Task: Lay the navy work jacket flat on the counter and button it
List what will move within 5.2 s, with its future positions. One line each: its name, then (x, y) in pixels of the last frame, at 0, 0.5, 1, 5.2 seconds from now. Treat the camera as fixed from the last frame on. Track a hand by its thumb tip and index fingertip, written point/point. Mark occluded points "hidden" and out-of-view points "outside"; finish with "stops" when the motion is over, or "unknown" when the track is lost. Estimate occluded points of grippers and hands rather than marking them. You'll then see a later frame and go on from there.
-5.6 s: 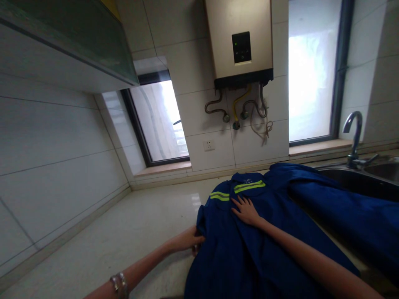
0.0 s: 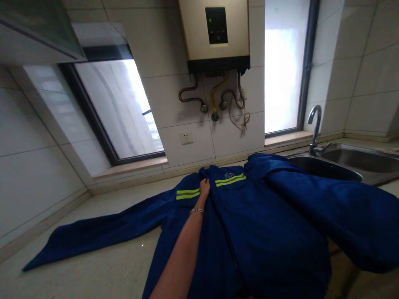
navy work jacket with reflective stripes: (226, 231) (223, 225) (218, 219) (217, 221)
left hand: (209, 180)/(210, 181) (209, 179)/(209, 178) (199, 174)/(198, 174) (226, 210)/(224, 196)

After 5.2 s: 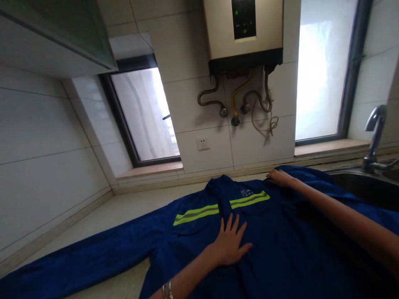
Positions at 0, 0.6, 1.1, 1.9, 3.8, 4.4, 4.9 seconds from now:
navy work jacket with reflective stripes: (237, 253) (232, 252) (230, 247) (229, 247) (241, 272) (241, 274) (239, 271)
left hand: (251, 245)/(247, 221) (228, 211)/(233, 212) unknown
right hand: (271, 180)/(270, 178) (240, 181)/(239, 181) (229, 180)/(228, 179) (226, 187)/(225, 185) outside unknown

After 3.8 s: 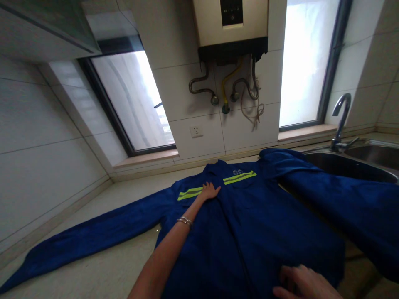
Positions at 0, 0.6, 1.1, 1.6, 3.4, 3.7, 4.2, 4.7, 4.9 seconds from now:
navy work jacket with reflective stripes: (229, 223) (229, 227) (228, 226) (223, 221) (223, 217) (223, 217) (220, 216) stops
left hand: (220, 188)/(211, 184) (218, 189)/(213, 184) (217, 188)/(213, 184) (203, 190)/(201, 185) (212, 184)/(215, 184) (215, 182)/(214, 178) (213, 182)/(213, 179) (212, 180)/(212, 180) (211, 179)/(213, 180)

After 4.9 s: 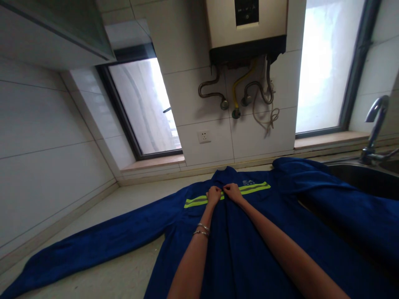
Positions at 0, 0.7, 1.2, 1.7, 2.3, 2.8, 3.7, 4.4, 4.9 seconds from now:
navy work jacket with reflective stripes: (228, 234) (227, 234) (228, 232) (227, 231) (228, 235) (230, 237) (241, 269) (253, 274) (260, 290)
left hand: (219, 190)/(221, 191) (220, 189)/(221, 190) (219, 190)/(221, 190) (219, 190)/(222, 190) (219, 189)/(220, 185) (227, 200)/(220, 192) (223, 242)/(226, 240) outside outside
right hand: (225, 189)/(222, 188) (224, 189)/(222, 188) (225, 188)/(222, 185) (224, 189)/(222, 188) (227, 185)/(225, 179) (234, 198)/(234, 189) outside (291, 278)/(291, 286) outside

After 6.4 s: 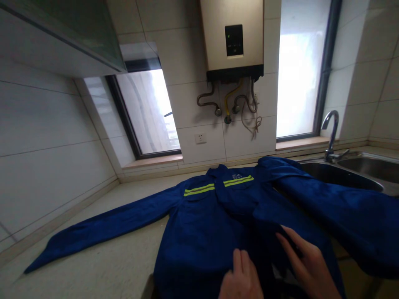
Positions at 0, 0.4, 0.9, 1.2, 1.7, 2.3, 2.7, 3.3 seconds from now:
left hand: (240, 269)/(246, 256) (229, 238)/(234, 233) (237, 230)/(236, 232) (233, 237)/(232, 237) (230, 230)/(237, 232) (242, 241)/(238, 246) (241, 240)/(236, 244) (241, 243)/(235, 247)
right hand: (280, 241)/(276, 228) (260, 226)/(252, 216) (252, 237)/(240, 222) (254, 226)/(245, 217) (255, 229)/(247, 223) (255, 242)/(246, 229) (252, 244)/(242, 235) (253, 245)/(246, 243)

